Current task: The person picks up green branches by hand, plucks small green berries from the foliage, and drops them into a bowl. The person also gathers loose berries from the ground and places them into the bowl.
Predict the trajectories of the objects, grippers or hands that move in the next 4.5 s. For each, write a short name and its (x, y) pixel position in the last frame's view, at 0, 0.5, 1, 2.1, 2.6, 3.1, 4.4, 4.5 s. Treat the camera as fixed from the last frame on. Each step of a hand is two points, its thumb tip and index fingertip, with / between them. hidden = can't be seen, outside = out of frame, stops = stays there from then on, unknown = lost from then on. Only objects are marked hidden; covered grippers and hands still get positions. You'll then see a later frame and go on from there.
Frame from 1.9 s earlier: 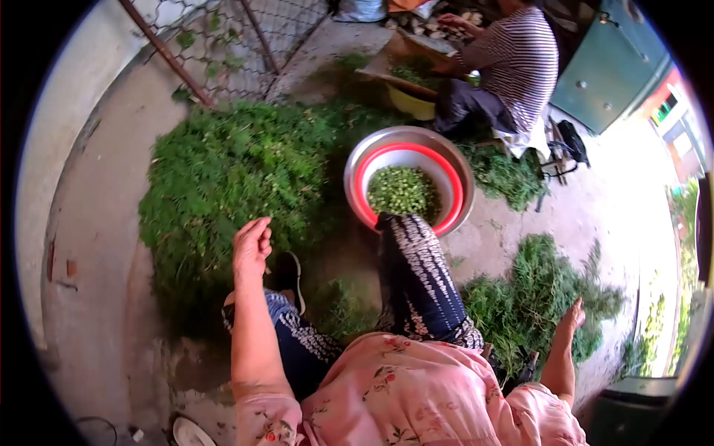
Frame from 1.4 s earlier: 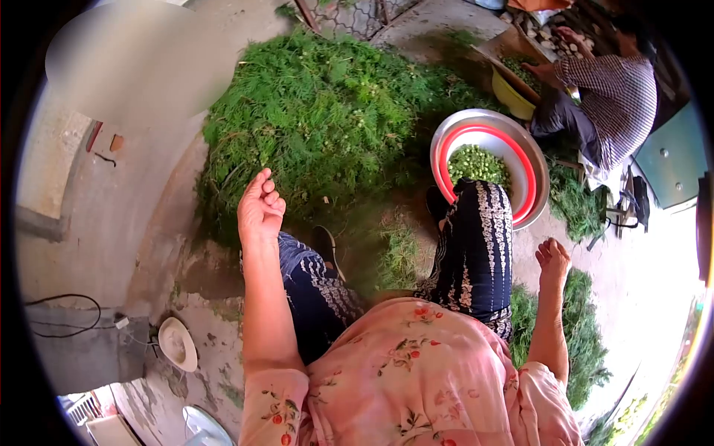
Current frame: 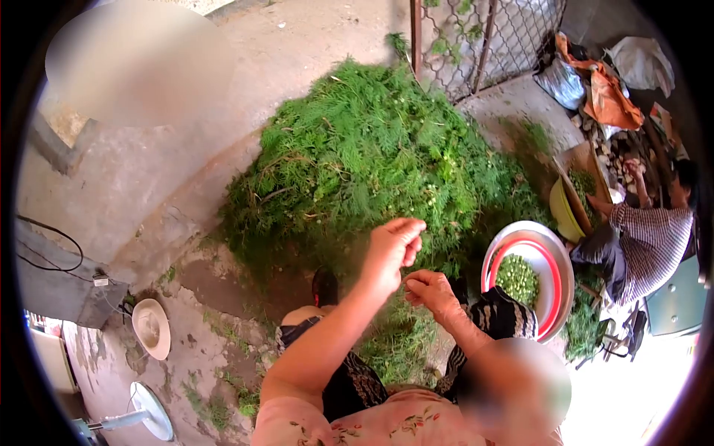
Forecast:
small light green cypress sprig: hidden hidden hidden (357, 196) (370, 193) (373, 208) hidden hidden
left hand: (421, 225)/(424, 227) (383, 199)/(387, 201) (345, 192)/(351, 193) (364, 186)/(355, 172) (386, 187)/(369, 165) (328, 169)/(319, 160) (342, 183)/(337, 172) (344, 184)/(340, 173)
right hand: (410, 283)/(406, 281) (403, 223)/(402, 222) (399, 163)/(409, 148) (395, 217)/(397, 190) (391, 223)/(390, 201) (431, 219)/(410, 206) (479, 270)/(482, 270) (464, 247)/(466, 245)

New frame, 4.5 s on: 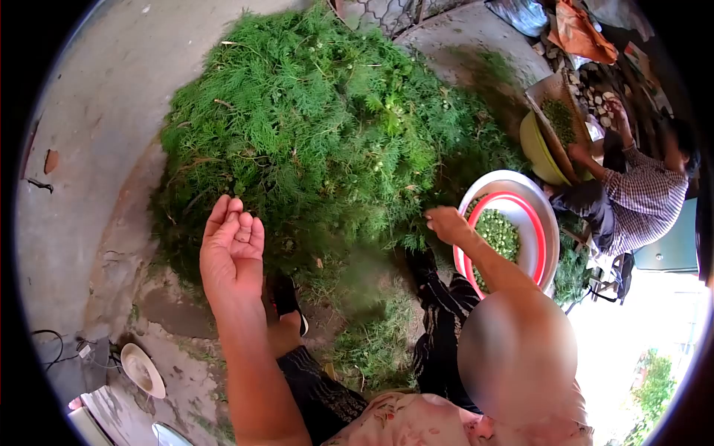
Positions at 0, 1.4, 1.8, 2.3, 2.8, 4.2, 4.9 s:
green cypress branch with brown stem: hidden (326, 170) (321, 213) (325, 181) hidden hidden hidden
leafy green cypress branch: hidden hidden hidden hidden hidden (272, 95) (280, 126)
left hand: (233, 215)/(225, 198) (237, 217)/(232, 199) (175, 236)/(171, 223) (168, 242)/(163, 232) (216, 228)/(216, 215) (241, 225)/(238, 211) (259, 228)/(257, 211)
right hand: (428, 224)/(430, 219) (359, 175)/(359, 174) (371, 229)/(370, 222) (376, 190)/(378, 188) (263, 176)/(262, 163) (291, 143)/(285, 126) (339, 192)/(335, 170)

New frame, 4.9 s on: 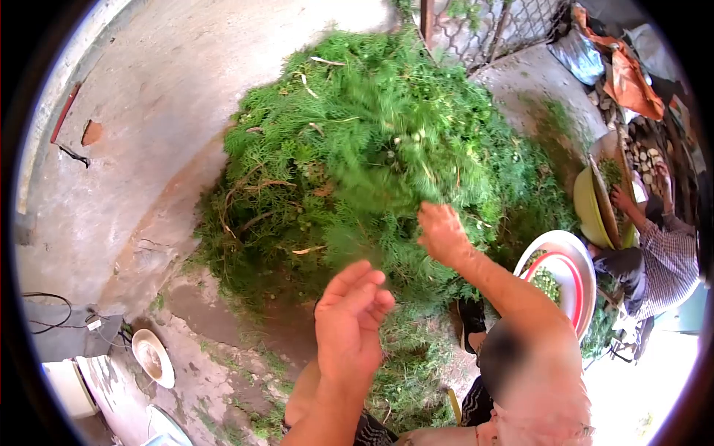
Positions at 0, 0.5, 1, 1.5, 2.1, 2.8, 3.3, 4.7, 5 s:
leafy green cypress branch: (385, 167) (391, 247) (398, 237) (388, 229) hidden hidden hidden hidden hidden
long forked green cypress branch: hidden hidden hidden hidden hidden (386, 208) (374, 235) (293, 279) (414, 250)
left hand: (370, 286)/(366, 266) (350, 281)/(343, 264) (356, 272)/(350, 258) (367, 267)/(362, 252) (354, 274)/(348, 257) (345, 268)/(338, 255) (305, 272)/(296, 253) (348, 299)/(348, 281) (419, 332)/(409, 310)
right hand: (421, 240)/(422, 217) (422, 298)/(415, 290) (443, 261)/(433, 239) (413, 208)/(413, 194) (438, 193)/(440, 182) (395, 257)/(390, 247) (407, 234)/(399, 224) (380, 345)/(383, 316) (428, 327)/(447, 293)

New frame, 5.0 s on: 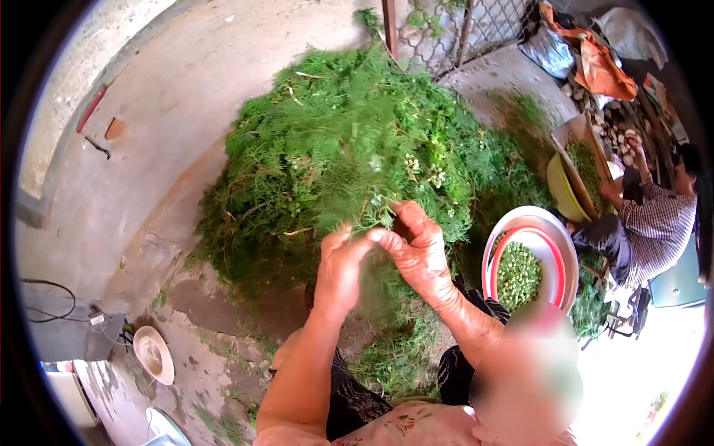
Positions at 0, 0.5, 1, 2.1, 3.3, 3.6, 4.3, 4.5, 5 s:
long forked green cypress branch: (359, 178) (397, 173) (411, 173) (419, 170) (430, 181) (407, 177) (407, 174) (417, 178) (414, 200)
handful of small green berries: hidden hidden (420, 190) (466, 214) (475, 206) (471, 208) (463, 212) (470, 214) (470, 216)
left hand: (373, 249)/(365, 232) (388, 217)/(408, 228) (382, 221)/(407, 233) (394, 216)/(424, 227) (415, 222)/(422, 230) (411, 226)/(414, 228) (395, 209)/(407, 219) (414, 214)/(417, 214) (418, 251)/(415, 240)
right hand: (374, 234)/(385, 206) (425, 199)/(421, 198) (454, 185)/(441, 185) (477, 178)/(460, 190) (485, 170)/(472, 180) (424, 213)/(428, 198) (465, 189)/(451, 176) (466, 184)/(455, 177) (454, 215)/(448, 192)

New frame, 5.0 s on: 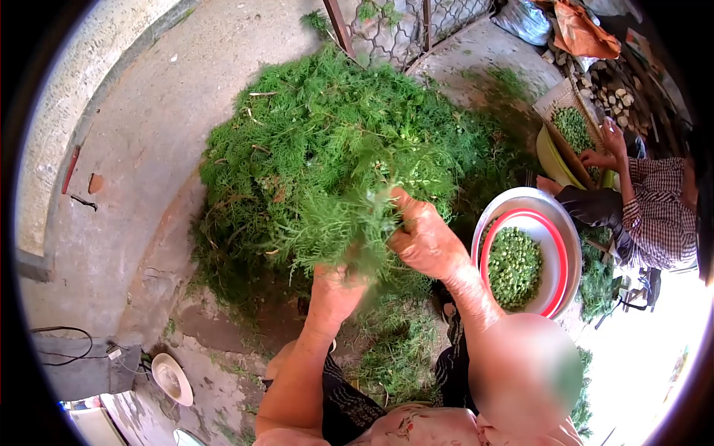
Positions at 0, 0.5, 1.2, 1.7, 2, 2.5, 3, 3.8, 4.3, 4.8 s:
long forked green cypress branch: (351, 217) (346, 216) (355, 217) (363, 232) (348, 231) (381, 225) (397, 304) (339, 418) (441, 433) (443, 367)
handful of small green berries: (407, 230) (408, 232) (422, 213) (463, 216) (482, 217) hidden hidden hidden hidden hidden
left hand: (368, 268)/(365, 257) (347, 267)/(345, 260) (348, 261)/(348, 261) (353, 269)/(351, 253) (340, 275)/(341, 264) (351, 284)/(365, 278) (385, 363)/(392, 343) outside/(375, 430) (329, 426)/(349, 397) (381, 406)/(386, 366)
right hand: (393, 230)/(383, 205) (394, 193)/(387, 188) (418, 172)/(413, 173) (377, 211)/(385, 201) (484, 188)/(479, 191) (563, 238)/(563, 234) (475, 292)/(464, 277) (406, 424)/(395, 405) (469, 377)/(451, 365) (464, 349)/(433, 342)

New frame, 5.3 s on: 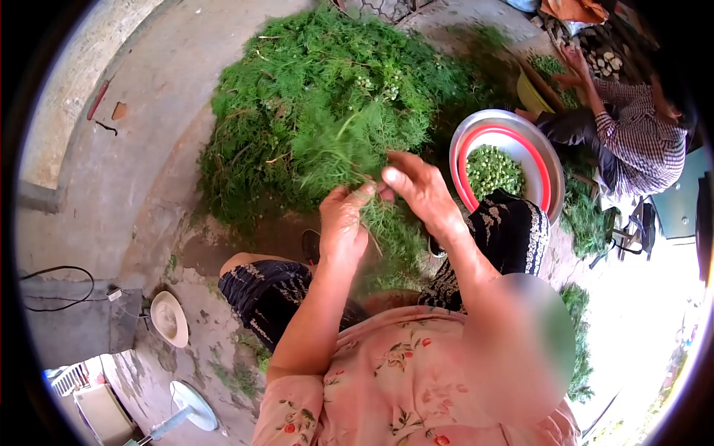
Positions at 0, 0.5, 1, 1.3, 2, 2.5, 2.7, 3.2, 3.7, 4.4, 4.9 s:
long forked green cypress branch: (346, 156) (344, 182) (338, 186) (340, 191) (456, 156) (567, 358) (567, 358) hidden hidden hidden hidden
left hand: (372, 183)/(372, 180) (351, 181)/(342, 174) (352, 182)/(349, 175) (301, 176)/(305, 171) (263, 185)/(261, 182) (286, 213)/(285, 208) (298, 214)/(298, 211) (351, 262)/(349, 253) (357, 257)/(354, 246) (401, 291)/(404, 280) (414, 296)/(414, 285)
right hand: (385, 175)/(390, 158) (392, 226)/(384, 218) (386, 231)/(398, 233) (404, 239)/(407, 229) (523, 206)/(517, 209) (583, 339)/(580, 339) (578, 309)/(582, 308) (517, 193)/(518, 187) (513, 191)/(518, 187) (496, 182)/(497, 172) (496, 184)/(497, 175)

